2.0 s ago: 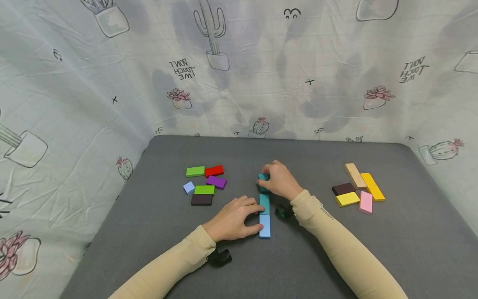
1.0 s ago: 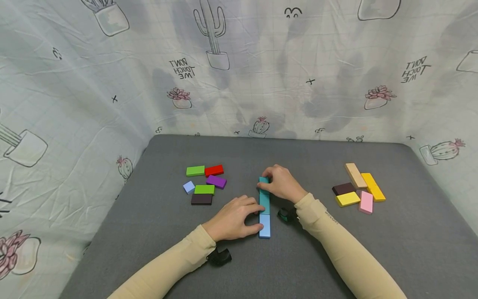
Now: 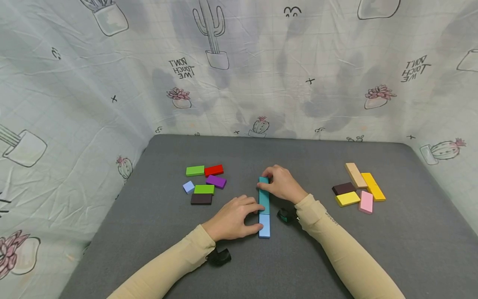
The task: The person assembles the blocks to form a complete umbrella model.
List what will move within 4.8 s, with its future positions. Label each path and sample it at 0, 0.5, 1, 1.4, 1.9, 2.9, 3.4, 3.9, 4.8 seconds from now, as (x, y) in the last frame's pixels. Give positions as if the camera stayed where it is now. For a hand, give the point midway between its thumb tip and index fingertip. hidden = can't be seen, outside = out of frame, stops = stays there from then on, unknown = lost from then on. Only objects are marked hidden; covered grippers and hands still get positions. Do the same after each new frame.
left hand: (262, 220) (262, 220) (262, 220) (262, 219) (261, 215) (264, 198) stops
right hand: (258, 184) (257, 184) (258, 183) (258, 183) (258, 183) (261, 180) (262, 179) (277, 172) (322, 162)

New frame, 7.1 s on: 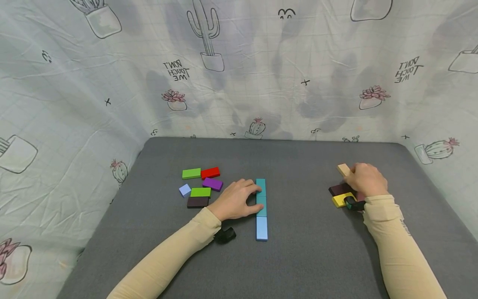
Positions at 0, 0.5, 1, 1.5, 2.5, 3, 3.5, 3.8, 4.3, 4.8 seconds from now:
long tan wooden block: (350, 175) (348, 175) (333, 171) (311, 167) (270, 171) (261, 170) (260, 169) (256, 170) (250, 172) (247, 174)
dark brown block: (340, 189) (340, 189) (333, 190) (332, 190) stops
right hand: (350, 177) (348, 176) (334, 172) (313, 168) (270, 170) (260, 170) (262, 170) (258, 170) (252, 171) (249, 172)

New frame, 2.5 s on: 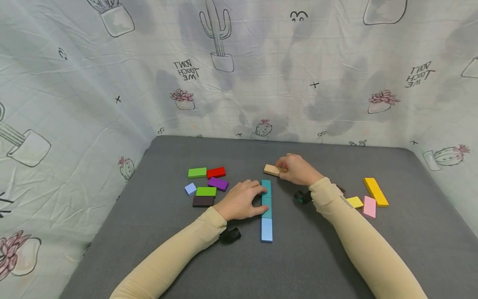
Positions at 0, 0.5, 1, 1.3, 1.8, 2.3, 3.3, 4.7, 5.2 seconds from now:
long tan wooden block: (277, 172) (267, 171) (266, 170) (262, 171) (257, 172) (253, 174) stops
right hand: (276, 171) (266, 171) (268, 171) (265, 171) (258, 172) (256, 172) (256, 173) (256, 174) (259, 170)

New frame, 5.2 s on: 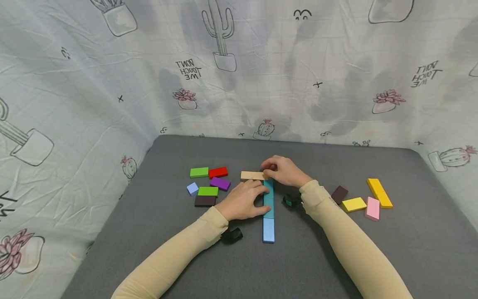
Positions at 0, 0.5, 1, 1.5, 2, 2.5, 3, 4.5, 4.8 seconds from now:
long orange-yellow block: (379, 193) (379, 193) (379, 193) (379, 193) (379, 193) (379, 193) (379, 193) (378, 188) (374, 181)
right hand: (261, 171) (271, 168) (287, 167) (307, 170) (338, 169) (364, 169) (372, 176) (372, 180) (366, 175)

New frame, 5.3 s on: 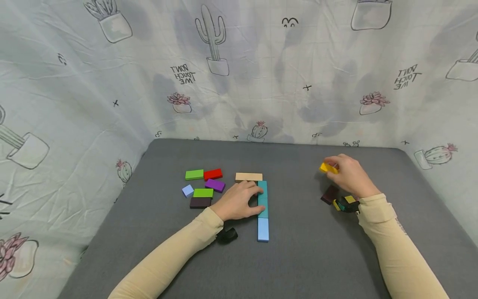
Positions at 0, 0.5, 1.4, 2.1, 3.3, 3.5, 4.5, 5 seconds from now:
long orange-yellow block: (333, 171) (305, 170) (280, 175) (276, 177) stops
right hand: (325, 168) (296, 169) (270, 175) (265, 178) (260, 176) stops

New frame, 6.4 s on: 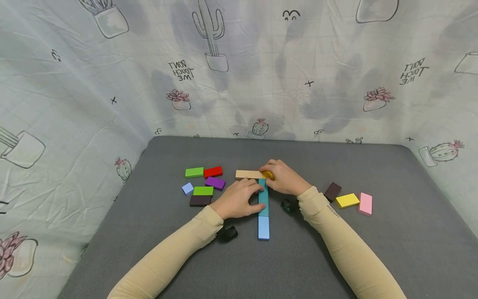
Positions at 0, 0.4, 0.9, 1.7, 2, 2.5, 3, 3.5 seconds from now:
left hand: (263, 200) (263, 199) (264, 191) stops
right hand: (260, 176) (260, 176) (260, 176) (268, 172) (284, 174) (310, 185) (324, 191) (328, 191)

